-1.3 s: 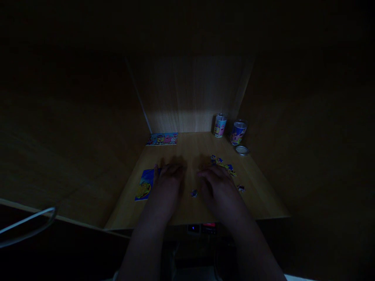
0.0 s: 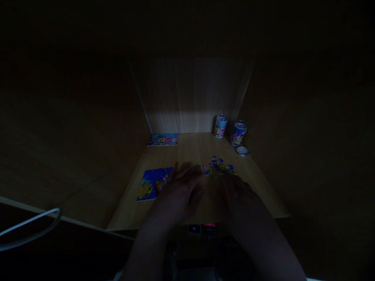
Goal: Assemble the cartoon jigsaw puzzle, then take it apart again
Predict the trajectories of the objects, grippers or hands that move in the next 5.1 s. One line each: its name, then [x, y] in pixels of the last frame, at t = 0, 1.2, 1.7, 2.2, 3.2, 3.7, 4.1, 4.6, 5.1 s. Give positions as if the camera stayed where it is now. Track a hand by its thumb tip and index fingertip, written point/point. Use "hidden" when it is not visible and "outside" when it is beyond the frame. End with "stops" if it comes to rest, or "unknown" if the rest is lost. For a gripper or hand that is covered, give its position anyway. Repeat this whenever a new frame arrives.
blue cartoon jigsaw puzzle: [156, 183] [180, 182] [180, 180] [181, 177] [184, 176] stops
left hand: [200, 189]/[207, 173] [178, 189]/[192, 182] [179, 184]/[186, 183] [174, 185]/[186, 184] [187, 193]/[186, 192] [183, 191]/[185, 192] [184, 192]/[184, 194] stops
right hand: [221, 194]/[217, 180] [195, 188]/[188, 176] [207, 177]/[206, 177] [198, 184]/[199, 166] [191, 194]/[191, 190] [191, 195]/[191, 190] [190, 195]/[191, 191] [191, 196]/[191, 192] [189, 194]/[189, 195]

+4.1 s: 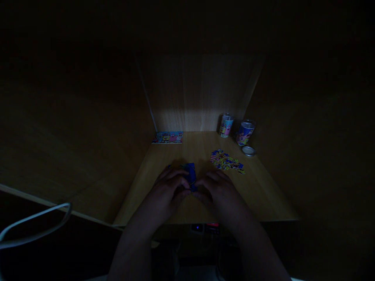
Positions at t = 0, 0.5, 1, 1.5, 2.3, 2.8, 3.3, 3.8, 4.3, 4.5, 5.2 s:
blue cartoon jigsaw puzzle: [190, 175] [190, 175] [189, 174] [189, 175] [189, 173] [190, 174] [193, 181] stops
left hand: [188, 190]/[189, 192] [190, 192]/[191, 196] [188, 190]/[191, 194] [189, 186]/[194, 187] [187, 185]/[197, 182] [191, 189]/[198, 188] [192, 191]/[199, 190] [192, 190]/[198, 188] [193, 189]/[198, 189] [193, 190]/[199, 189] [193, 191]/[196, 186]
right hand: [195, 194]/[195, 189] [195, 195]/[196, 190] [194, 193]/[194, 194] [215, 176]/[212, 168] [198, 190]/[197, 183] [197, 190]/[201, 186] [200, 187]/[202, 186] [210, 176]/[209, 173] [208, 177]/[207, 179] [210, 175]/[208, 177] [199, 186]/[200, 181]

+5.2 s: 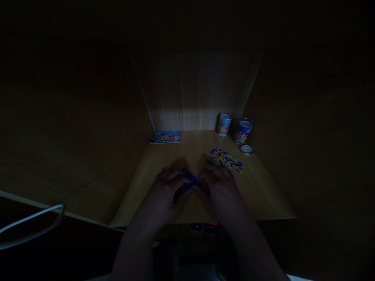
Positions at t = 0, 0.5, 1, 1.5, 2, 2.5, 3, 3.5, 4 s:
blue cartoon jigsaw puzzle: [189, 181] [189, 186] [188, 192] [188, 193] [188, 192] [188, 194] [187, 184] [191, 184] [193, 187]
left hand: [191, 190]/[194, 185] [192, 192]/[197, 188] [192, 197]/[196, 187] [192, 196]/[194, 188] [192, 195]/[193, 185] [192, 196]/[193, 193] [185, 184]/[189, 186] [193, 194]/[198, 189] [194, 195]/[197, 191]
right hand: [198, 185]/[199, 180] [198, 187]/[201, 182] [197, 188]/[199, 185] [206, 179]/[204, 180] [215, 176]/[208, 164] [198, 189]/[198, 186] [209, 176]/[204, 168] [199, 185]/[199, 183] [208, 176]/[208, 180]

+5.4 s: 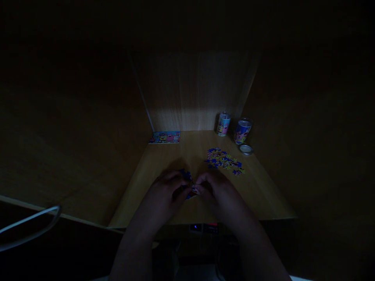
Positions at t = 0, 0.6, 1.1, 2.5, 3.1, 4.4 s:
blue cartoon jigsaw puzzle: [189, 185] [186, 182] [183, 178] [191, 181] [190, 189] [186, 189]
left hand: [189, 189]/[192, 190] [187, 187]/[189, 186] [185, 182]/[186, 183] [187, 189]/[196, 186] [191, 194]/[197, 188] [184, 188]/[188, 183]
right hand: [198, 186]/[197, 189] [202, 180]/[201, 181] [204, 178]/[206, 181] [197, 184]/[200, 178] [198, 184]/[202, 178] [208, 180]/[204, 170]

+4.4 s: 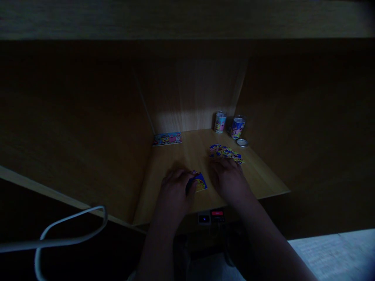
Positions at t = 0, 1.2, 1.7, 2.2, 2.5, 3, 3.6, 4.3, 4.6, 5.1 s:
left hand: [194, 181]/[198, 177] [199, 188]/[193, 175] [200, 190]/[195, 178] [200, 191]/[196, 178] [200, 193]/[196, 178] [202, 194]/[197, 182] [201, 191]/[196, 186] [187, 179]/[193, 175] [212, 196]/[215, 194] [209, 191]/[209, 177]
right hand: [215, 172]/[209, 165] [207, 176]/[201, 172] [203, 180]/[200, 177] [203, 179]/[203, 180] [204, 179]/[204, 181] [206, 177]/[205, 178] [208, 172]/[208, 173] [217, 165]/[216, 164] [217, 165]/[216, 163] [213, 166]/[211, 164]

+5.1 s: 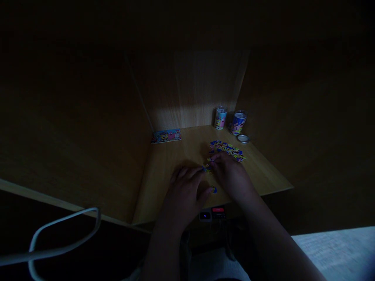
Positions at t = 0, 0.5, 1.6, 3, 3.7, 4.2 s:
right hand: [213, 163]/[211, 161] [215, 164]/[209, 160] [209, 166]/[207, 162] [207, 167]/[209, 163] [206, 171]/[207, 169] [207, 171]/[206, 165]

